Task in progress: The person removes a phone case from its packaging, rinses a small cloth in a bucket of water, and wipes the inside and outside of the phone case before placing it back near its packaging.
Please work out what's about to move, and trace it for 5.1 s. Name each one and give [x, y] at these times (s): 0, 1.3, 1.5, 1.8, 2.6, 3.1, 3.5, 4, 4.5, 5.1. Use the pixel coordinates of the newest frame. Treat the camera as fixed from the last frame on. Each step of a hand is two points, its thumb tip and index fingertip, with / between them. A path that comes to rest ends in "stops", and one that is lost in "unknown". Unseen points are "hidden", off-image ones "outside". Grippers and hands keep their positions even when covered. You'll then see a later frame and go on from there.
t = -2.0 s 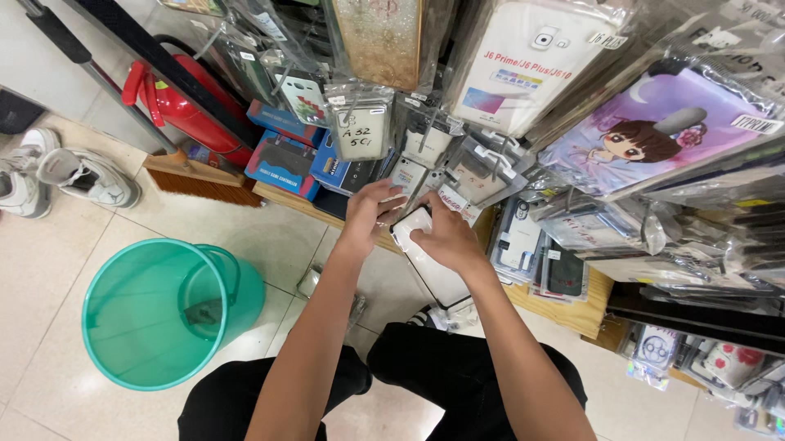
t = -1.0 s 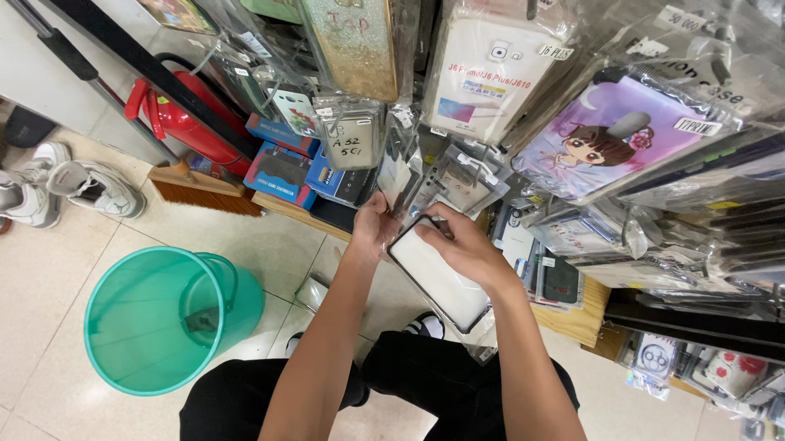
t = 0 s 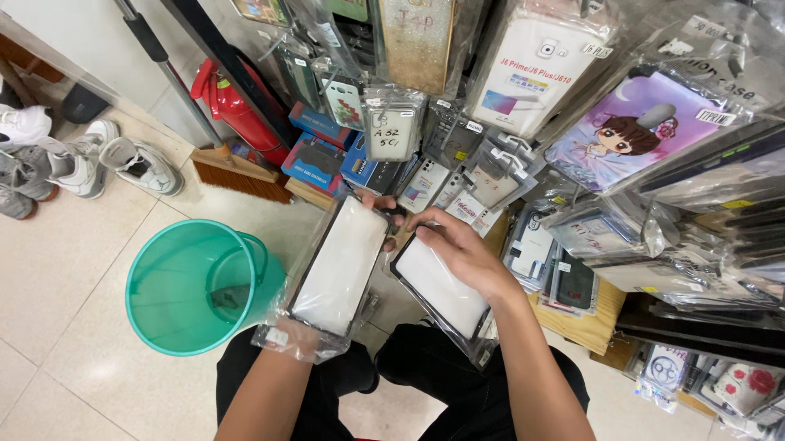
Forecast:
black-rimmed clear phone case in plastic bag: [443, 285] [373, 254] [370, 256] [366, 253] [414, 288] [396, 300] [386, 310] [392, 300] [378, 308] [346, 336]
black-rimmed clear phone case in plastic bag: [340, 266] [324, 286] [339, 276] [333, 276] [313, 281] [331, 267] [326, 268] [335, 284] [321, 302] [301, 315]
left hand: [353, 206]/[368, 204] [304, 222]/[323, 231] [316, 220]/[342, 230] [310, 225]/[332, 232] [287, 237]/[310, 197] [330, 224]/[336, 203] [321, 222]/[326, 214] [368, 237]/[356, 220] [361, 242]/[362, 252] [362, 266]/[363, 276]
right hand: [420, 228]/[405, 225] [392, 210]/[396, 199] [371, 217]/[375, 202] [372, 218]/[372, 205] [395, 209]/[390, 215] [385, 225]/[387, 233] [388, 231]/[386, 218] [395, 221]/[391, 215] [407, 208]/[389, 210] [374, 264]/[354, 277]

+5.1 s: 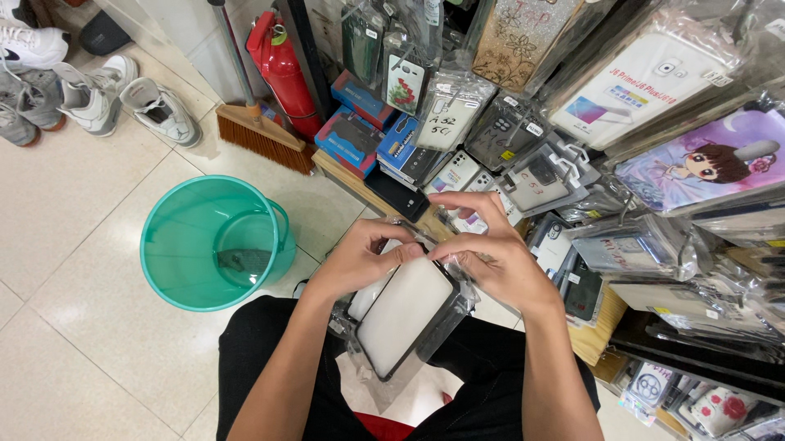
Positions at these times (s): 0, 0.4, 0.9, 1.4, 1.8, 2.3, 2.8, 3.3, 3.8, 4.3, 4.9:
black-rimmed clear phone case in plastic bag: [406, 314] [401, 307] [403, 307] [419, 299] [426, 286] stops
black-rimmed clear phone case in plastic bag: [372, 287] [387, 256] [378, 228] [407, 226] [400, 246] [398, 252] stops
left hand: [425, 248]/[424, 258] [411, 222]/[415, 228] [373, 195]/[376, 177] [390, 202]/[403, 187] [400, 207]/[421, 215] [418, 215]/[412, 220] [418, 213]/[412, 216] [417, 212]/[409, 219] [418, 215]/[413, 219] [413, 213]/[420, 203] [418, 217]/[423, 209]
right hand: [443, 248]/[427, 258] [437, 278]/[439, 282] [412, 307]/[423, 311] [420, 251]/[415, 259] [429, 219]/[425, 220] [432, 215]/[447, 214] [434, 211]/[449, 214] [433, 211]/[446, 216] stops

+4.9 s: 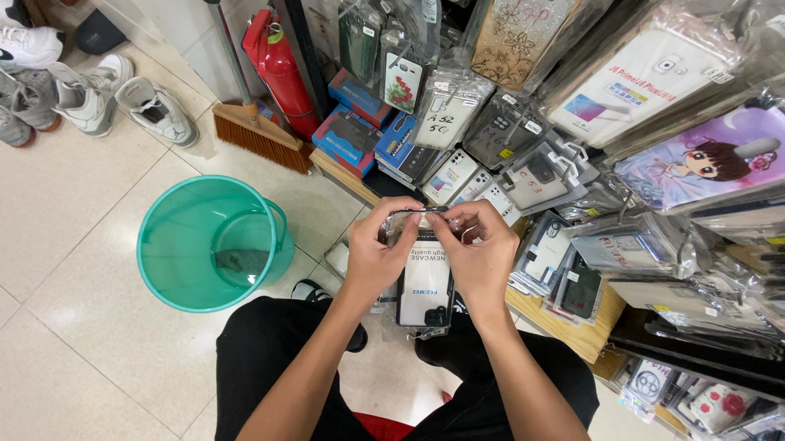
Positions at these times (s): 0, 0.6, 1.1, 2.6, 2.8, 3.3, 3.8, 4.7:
black-rimmed clear phone case in plastic bag: [426, 281] [441, 276] [449, 276] [442, 293] [440, 294] [436, 294] [442, 299] [444, 265]
black-rimmed clear phone case in plastic bag: [394, 257] [408, 248] [419, 242] [419, 214] [419, 214] [419, 213] [407, 200] [409, 245]
left hand: [417, 216]/[422, 208] [384, 194]/[408, 173] [418, 225]/[425, 178] [402, 219]/[421, 188] [400, 218]/[420, 190] [403, 214]/[420, 184] [385, 205]/[409, 175] [441, 239]/[432, 246]
right hand: [431, 216]/[446, 216] [441, 208]/[454, 203] [470, 198]/[477, 195] [465, 203]/[473, 201] [464, 205]/[470, 202] [462, 207]/[468, 205] [464, 211]/[469, 209] [455, 209]/[477, 174]

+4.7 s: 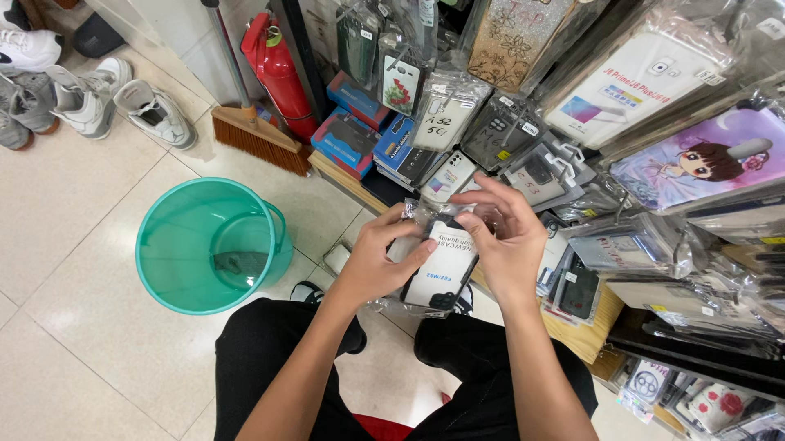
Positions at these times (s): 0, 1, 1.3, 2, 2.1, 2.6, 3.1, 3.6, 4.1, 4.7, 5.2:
black-rimmed clear phone case in plastic bag: [442, 265] [439, 259] [440, 255] [439, 267] [453, 279] [516, 295] [532, 293] [530, 295] [528, 296] [528, 306] [500, 319]
black-rimmed clear phone case in plastic bag: [406, 245] [405, 243] [407, 237] [411, 245] [407, 241] [408, 238] [413, 241] [413, 239] [417, 235] [406, 224] [420, 236]
left hand: [438, 239]/[429, 246] [435, 237]/[428, 240] [428, 230]/[426, 233] [409, 214]/[424, 217] [399, 215]/[416, 216] [394, 212]/[409, 209] [398, 215]/[423, 212] [400, 209]/[421, 208] [407, 219]/[427, 207] [388, 212]/[399, 195] [401, 229]/[423, 214]
right hand: [452, 210]/[474, 175] [462, 205]/[472, 193] [479, 199]/[486, 192] [494, 220]/[504, 227] [509, 218]/[516, 229] [550, 208]/[562, 196] [566, 202]/[578, 184] [560, 191]/[569, 185] [557, 194]/[571, 189] [518, 201]/[502, 192] [445, 244]/[426, 218]

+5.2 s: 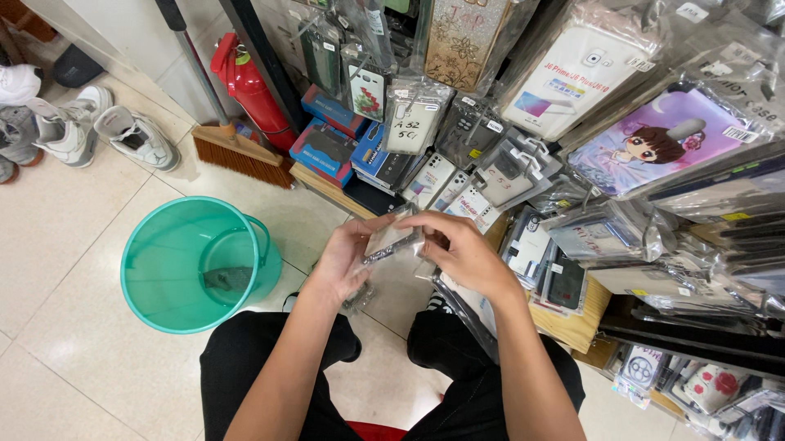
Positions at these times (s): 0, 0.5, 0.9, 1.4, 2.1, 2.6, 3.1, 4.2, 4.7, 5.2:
black-rimmed clear phone case in plastic bag: [472, 312] [459, 285] [457, 264] [452, 241] [444, 277] [403, 232] [402, 237] [406, 234] stops
black-rimmed clear phone case in plastic bag: [391, 238] [435, 191] [439, 180] [449, 160] [452, 143] stops
left hand: [376, 233]/[399, 216] [399, 208]/[401, 193] [399, 210]/[404, 199] [394, 216]/[402, 207] [430, 253]/[427, 236] [388, 218]/[387, 203] stops
right hand: [415, 243]/[394, 219] [459, 190]/[453, 192] [459, 172]/[454, 175] [469, 154]/[467, 159] [473, 172]/[469, 171] [439, 189]/[446, 162] [431, 191]/[433, 184] [421, 196]/[434, 198] [423, 201]/[445, 178] [439, 191]/[444, 174]

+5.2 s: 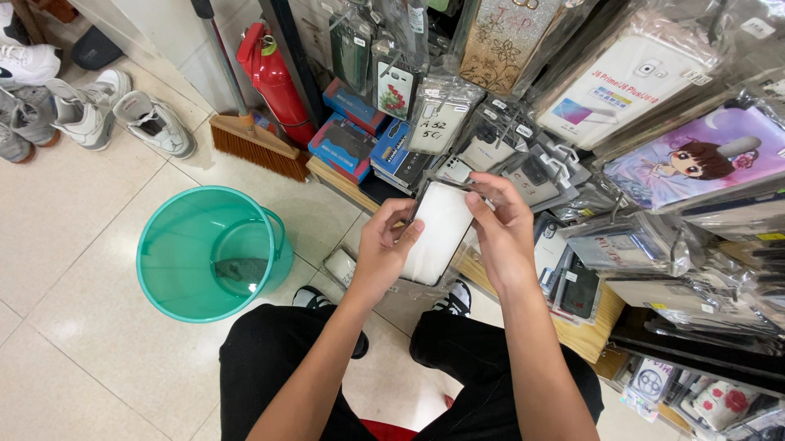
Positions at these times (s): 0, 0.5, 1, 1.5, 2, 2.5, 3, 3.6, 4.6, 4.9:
black-rimmed clear phone case in plastic bag: [437, 234] [434, 242] [429, 248] [431, 250] [427, 255] [424, 258] [424, 257] [414, 261] [410, 261] [417, 263]
left hand: [419, 218]/[417, 205] [430, 221]/[425, 204] [403, 202]/[404, 197] [434, 227]/[427, 212] [420, 211]/[421, 207] [408, 207]/[407, 203] [426, 216]/[417, 208] [427, 219]/[418, 209] [402, 202]/[409, 203] [399, 208]/[411, 207]
right hand: [469, 195]/[473, 177] [462, 193]/[457, 193] [440, 205]/[433, 204] [437, 205]/[430, 205] [440, 207]/[429, 202] [448, 201]/[431, 199] [451, 197]/[439, 196] [443, 201]/[429, 200] [419, 227]/[431, 196] [425, 220]/[433, 196]

